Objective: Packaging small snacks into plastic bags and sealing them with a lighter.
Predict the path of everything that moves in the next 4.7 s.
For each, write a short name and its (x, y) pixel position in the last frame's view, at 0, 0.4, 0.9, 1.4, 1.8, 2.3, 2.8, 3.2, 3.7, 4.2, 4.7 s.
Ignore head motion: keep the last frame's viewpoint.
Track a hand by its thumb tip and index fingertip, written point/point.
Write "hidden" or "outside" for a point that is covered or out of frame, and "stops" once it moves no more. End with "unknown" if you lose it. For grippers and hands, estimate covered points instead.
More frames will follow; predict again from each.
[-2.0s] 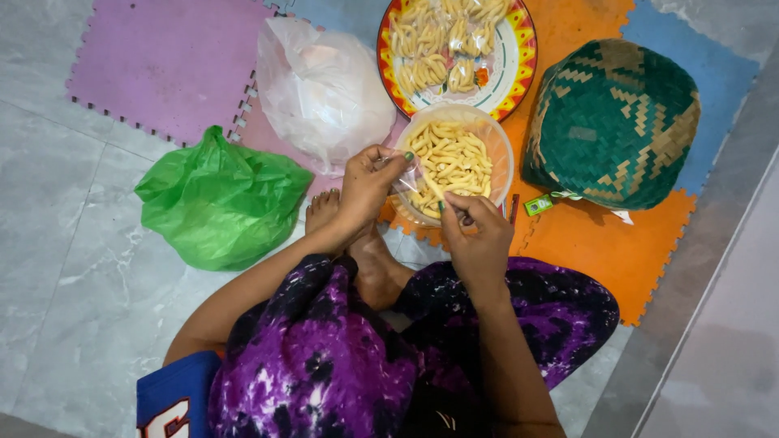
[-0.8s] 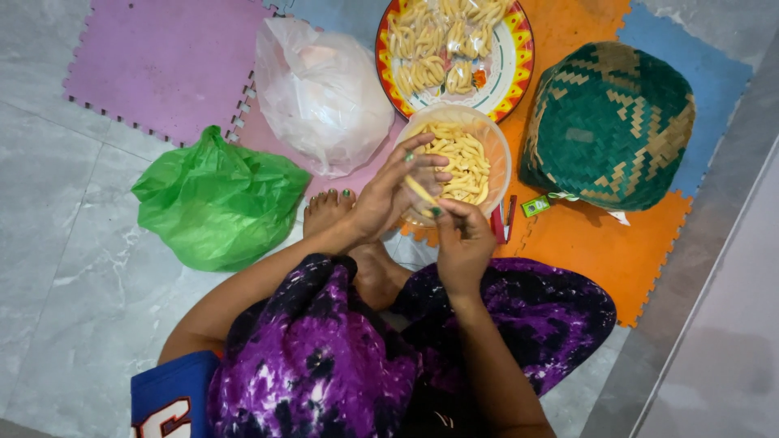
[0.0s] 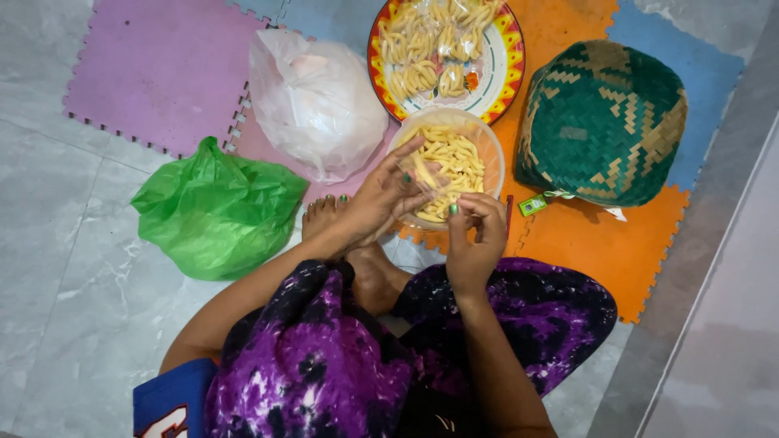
small clear plastic bag: (428, 180) (426, 178) (428, 178) (422, 175) (422, 174) (410, 162) (395, 151) stops
yellow snack stick: (424, 170) (424, 169) (426, 169) (418, 166) (420, 165) (409, 153) (393, 143) (397, 149) stops
left hand: (411, 173)/(418, 136) (410, 170)/(415, 133) (422, 184)/(421, 139) (413, 167)/(413, 133) (415, 171)/(417, 137) (392, 153)/(395, 123) (372, 144)/(371, 115) (377, 150)/(378, 127) (380, 147)/(381, 123) (376, 142)/(379, 120) (373, 140)/(376, 119)
right hand: (450, 203)/(455, 199) (423, 219)/(429, 186) (412, 220)/(428, 179) (417, 221)/(431, 184) (417, 218)/(430, 179) (432, 218)/(442, 186) (499, 178)/(512, 147) (430, 176)/(442, 134) (424, 178)/(426, 141) (419, 179)/(423, 154) (429, 170)/(424, 161)

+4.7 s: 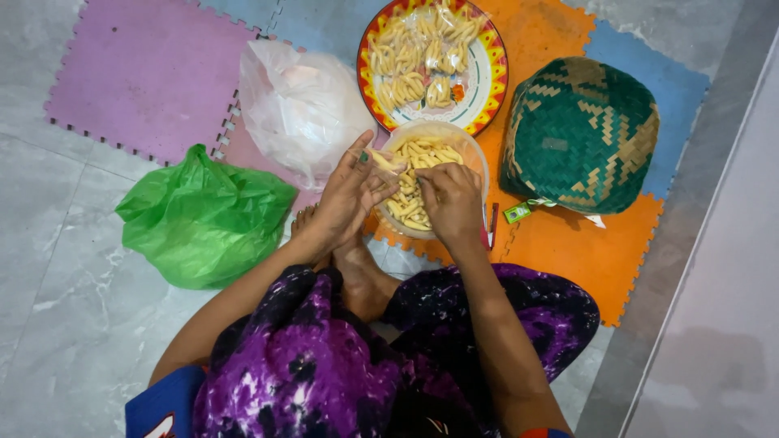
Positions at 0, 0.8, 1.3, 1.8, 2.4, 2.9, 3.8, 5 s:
small clear plastic bag: (387, 165) (385, 165) (388, 168) (388, 168) (393, 169) (403, 170) (404, 178) (399, 169)
yellow snack stick: hidden (437, 189) (410, 186) (391, 169) (393, 167) hidden hidden hidden
left hand: (366, 152)/(368, 132) (359, 149)/(367, 129) (364, 151)/(373, 132) (367, 150)/(374, 129) (374, 158)/(382, 135) (378, 166)/(386, 149) (380, 166)/(391, 156) (368, 158)/(385, 150)
right hand: (420, 181)/(415, 173) (447, 194)/(444, 180) (425, 195)/(421, 181) (402, 183)/(406, 179) (399, 180)/(404, 177) (425, 186)/(414, 174) (399, 202)/(401, 178) (446, 190)/(445, 175)

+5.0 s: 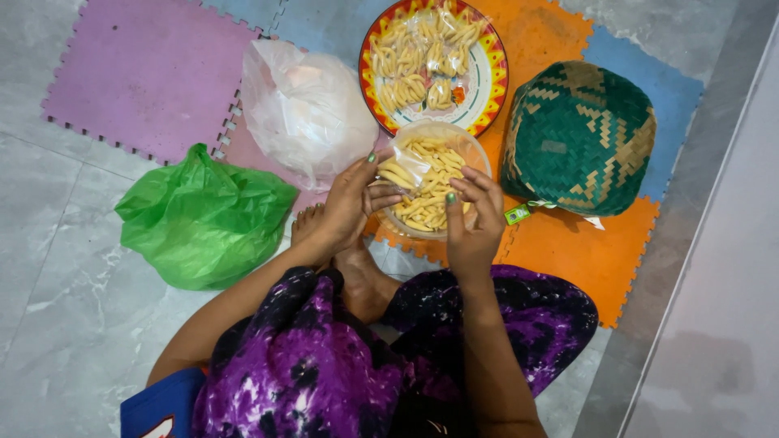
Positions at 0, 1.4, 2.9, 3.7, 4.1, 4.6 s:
left hand: (373, 159)/(389, 152) (357, 155)/(380, 149) (354, 154)/(377, 148) (359, 157)/(380, 151) (365, 161)/(379, 149) (385, 174)/(396, 158)
right hand: (451, 192)/(450, 177) (414, 189)/(416, 178) (410, 187)/(420, 188) (423, 178)/(425, 168) (441, 187)/(440, 172) (443, 188)/(441, 175)

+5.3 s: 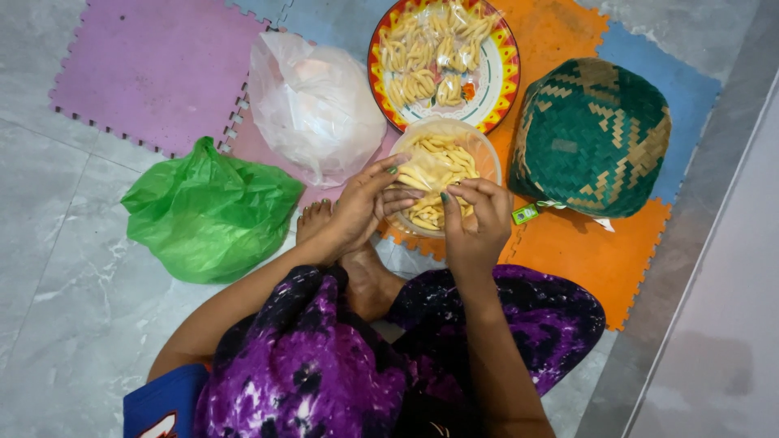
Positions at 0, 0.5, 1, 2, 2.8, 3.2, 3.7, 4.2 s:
small clear plastic bag: (420, 174) (427, 181) (430, 184) (434, 183) (432, 192) (433, 191) (432, 195) (426, 197)
left hand: (393, 172)/(404, 155) (403, 183)/(413, 159) (407, 189)/(418, 164) (415, 200)/(419, 167) (423, 207)/(430, 172) (412, 190)/(430, 180) (420, 197)/(431, 178) (417, 205)/(430, 184)
right hand: (446, 191)/(447, 186) (428, 204)/(436, 175) (424, 203)/(432, 172) (435, 204)/(448, 172) (437, 200)/(440, 183) (442, 199)/(446, 181) (430, 205)/(437, 189) (422, 208)/(427, 195)

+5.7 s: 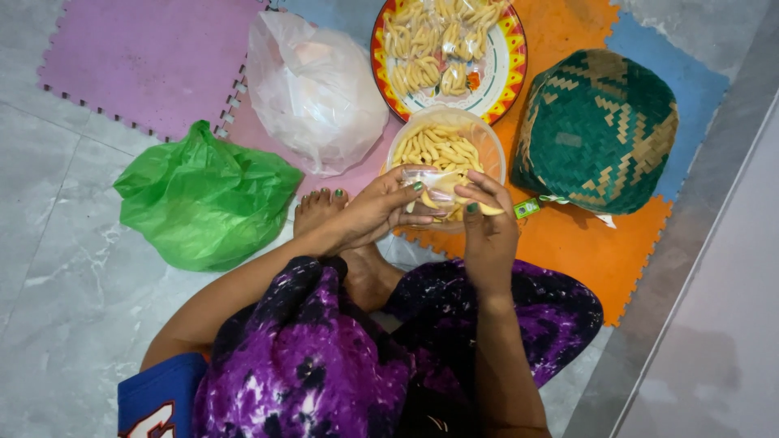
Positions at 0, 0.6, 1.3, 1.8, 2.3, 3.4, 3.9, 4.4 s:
small clear plastic bag: (436, 192) (438, 191) (438, 191) (439, 194) (441, 196) (433, 185) (392, 165) (389, 166)
yellow snack stick: (483, 208) (465, 207) (479, 199) hidden hidden hidden hidden hidden
left hand: (419, 186)/(432, 169) (425, 189)/(439, 164) (424, 189)/(438, 165) (422, 191)/(437, 166) (425, 195)/(439, 169) (421, 185)/(432, 154) (375, 146)/(393, 134) (375, 143)/(395, 139)
right hand: (467, 200)/(454, 184) (455, 202)/(439, 193) (478, 197)/(474, 160) (468, 199)/(478, 179) (461, 205)/(468, 200) (494, 216)/(464, 186) (488, 192)/(489, 173) (437, 188)/(448, 169)

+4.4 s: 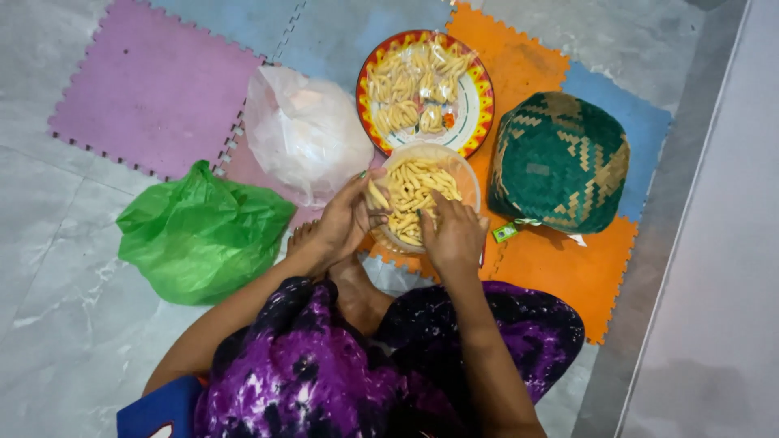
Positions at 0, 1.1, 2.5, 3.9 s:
small clear plastic bag: (377, 195) (405, 194) (419, 209) (420, 212)
yellow snack stick: hidden (448, 197) (425, 203) hidden
left hand: (364, 175)/(382, 170) (394, 213)/(394, 174) (400, 215)/(412, 186) (398, 218)/(409, 188)
right hand: (423, 213)/(432, 195) (466, 202)/(460, 192) (446, 208)/(446, 202) (426, 232)/(426, 206)

